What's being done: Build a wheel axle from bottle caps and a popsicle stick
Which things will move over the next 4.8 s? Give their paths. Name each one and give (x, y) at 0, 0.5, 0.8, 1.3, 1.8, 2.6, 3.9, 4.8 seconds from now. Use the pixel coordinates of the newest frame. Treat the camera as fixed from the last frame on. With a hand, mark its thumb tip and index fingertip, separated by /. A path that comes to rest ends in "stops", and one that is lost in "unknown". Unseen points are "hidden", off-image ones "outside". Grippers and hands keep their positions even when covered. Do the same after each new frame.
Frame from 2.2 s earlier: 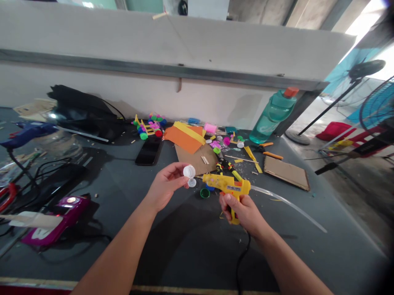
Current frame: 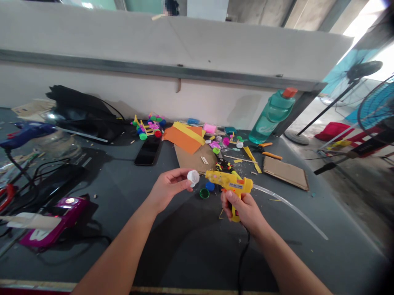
yellow hot glue gun: (231, 184) (232, 183) (238, 181) (293, 161) (291, 165) (279, 167) (277, 185) (277, 185)
white bottle cap: (193, 177) (192, 175) (183, 168) (169, 159) (175, 161) (180, 163) (187, 168) (204, 182)
green bottle cap: (204, 193) (204, 193) (204, 193) (204, 193) (204, 193) (204, 193) (202, 193) (231, 174)
left hand: (193, 182)/(195, 172) (191, 181)/(193, 170) (182, 173)/(184, 164) (166, 163)/(171, 158) (173, 165)/(177, 160) (178, 167)/(180, 161) (185, 172)/(187, 166) (202, 184)/(204, 179)
right hand: (225, 190)/(227, 206) (224, 190)/(226, 205) (232, 186)/(225, 191) (284, 163)/(283, 167) (288, 176)/(295, 167) (279, 178)/(285, 168) (202, 202)/(200, 190) (234, 169)/(233, 172)

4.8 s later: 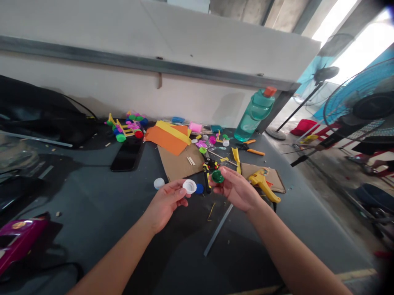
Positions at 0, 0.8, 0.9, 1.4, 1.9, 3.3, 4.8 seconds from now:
white bottle cap: (190, 187) (198, 195) (198, 196) (198, 197) (198, 197) (197, 197) (202, 193)
green bottle cap: (218, 176) (205, 195) (204, 196) (204, 197) stops
left hand: (187, 189)/(190, 183) (200, 203)/(201, 191) (201, 203)/(201, 191) (202, 204)/(202, 193) (201, 205)/(202, 192) (199, 204)/(202, 190) (194, 200)/(201, 186)
right hand: (220, 170)/(219, 173) (205, 203)/(203, 188) (204, 205)/(203, 189) (203, 205)/(202, 191) (205, 204)/(202, 193) (203, 202)/(196, 192) (200, 207)/(204, 192)

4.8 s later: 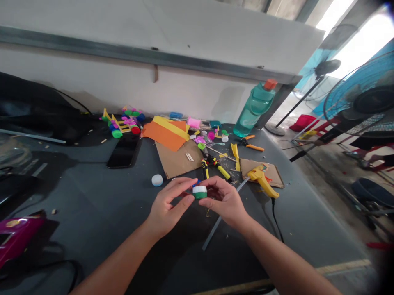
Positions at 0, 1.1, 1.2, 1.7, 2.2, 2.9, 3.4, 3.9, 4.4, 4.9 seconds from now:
left hand: (191, 197)/(198, 182) (196, 200)/(196, 192) (196, 201)/(196, 192) (193, 195)/(197, 182) (193, 193)/(196, 185) (197, 198)/(195, 190) (197, 199)/(195, 191) (195, 197)/(198, 186) (197, 199)/(196, 190) (197, 198)/(197, 189)
right hand: (198, 203)/(202, 188) (198, 199)/(196, 190) (199, 199)/(197, 190) (201, 197)/(198, 185) (200, 197)/(202, 182) (201, 196)/(197, 186) (202, 198)/(197, 188) (201, 195)/(198, 188) stops

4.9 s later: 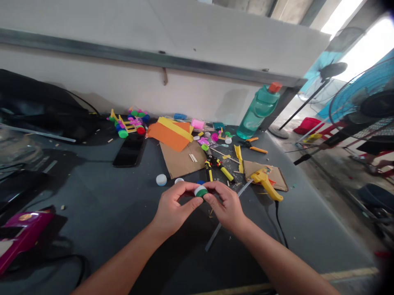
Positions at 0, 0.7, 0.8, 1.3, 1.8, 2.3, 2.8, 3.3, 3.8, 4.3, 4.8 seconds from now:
green bottle cap: (202, 193) (207, 185) (208, 184) (203, 188) (199, 191) (200, 194) (198, 194) (198, 196) (198, 194) (195, 193) (199, 193)
left hand: (201, 198)/(201, 189) (196, 186)/(198, 180) (197, 188)/(200, 181) (202, 191)/(201, 185) (196, 194)/(200, 185) (196, 197)/(202, 187) (194, 197)/(199, 187) (193, 198)/(201, 189) (195, 197)/(198, 185) (194, 197)/(199, 185) (193, 195)/(201, 180)
right hand: (205, 194)/(201, 189) (210, 182)/(206, 183) (211, 181)/(206, 183) (205, 190)/(204, 183) (203, 197)/(202, 183) (203, 195)/(202, 188) (203, 199)/(200, 187) (199, 200)/(196, 191) (203, 195)/(196, 195) (208, 184)/(209, 195) (200, 199)/(200, 183)

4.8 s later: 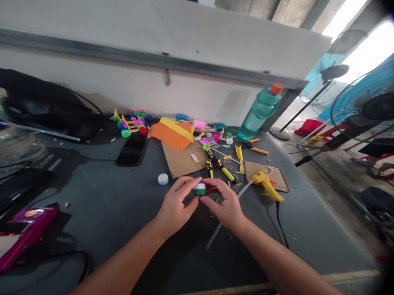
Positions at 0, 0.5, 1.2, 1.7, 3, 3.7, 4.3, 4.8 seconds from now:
green bottle cap: (200, 192) (204, 189) (200, 192) (200, 192) (207, 186) (201, 191) (199, 190) (193, 183)
left hand: (195, 194)/(203, 180) (198, 196)/(201, 180) (196, 196)/(197, 179) (199, 194)/(200, 186) (202, 197)/(201, 182) (200, 195)/(199, 188) (200, 191)/(199, 189) (190, 181)/(197, 184)
right hand: (201, 198)/(201, 183) (206, 190)/(200, 186) (201, 195)/(201, 186) (204, 194)/(202, 183) (211, 184)/(204, 185) (205, 195)/(202, 183) (204, 194)/(201, 187) (201, 199)/(202, 179)

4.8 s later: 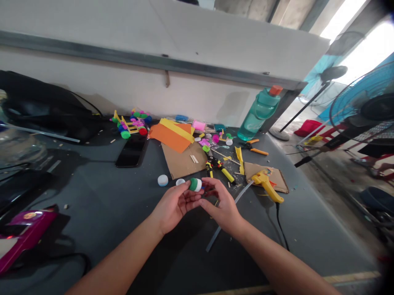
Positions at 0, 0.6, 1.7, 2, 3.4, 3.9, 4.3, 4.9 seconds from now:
white bottle cap: (198, 185) (204, 184) (214, 177) (218, 174) (221, 172) (222, 171) (225, 170) (225, 168)
green bottle cap: (193, 184) (201, 188) (212, 181) (217, 179) (220, 176) (221, 176) (224, 174) (225, 174)
white bottle cap: (180, 182) (180, 182) (181, 188) (198, 187) hidden (208, 197) hidden hidden
blue bottle cap: hidden hidden (202, 187) (202, 187) hidden hidden (189, 146) hidden
left hand: (190, 183)/(197, 185) (202, 190)/(204, 187) (180, 189)/(182, 184) (198, 191)/(201, 185) unknown
right hand: (201, 200)/(202, 180) (205, 194)/(204, 187) (216, 184)/(214, 178) (222, 183)/(219, 177) (224, 179)/(221, 175) (224, 180)/(221, 174) (228, 175)/(224, 173) (228, 175)/(224, 172)

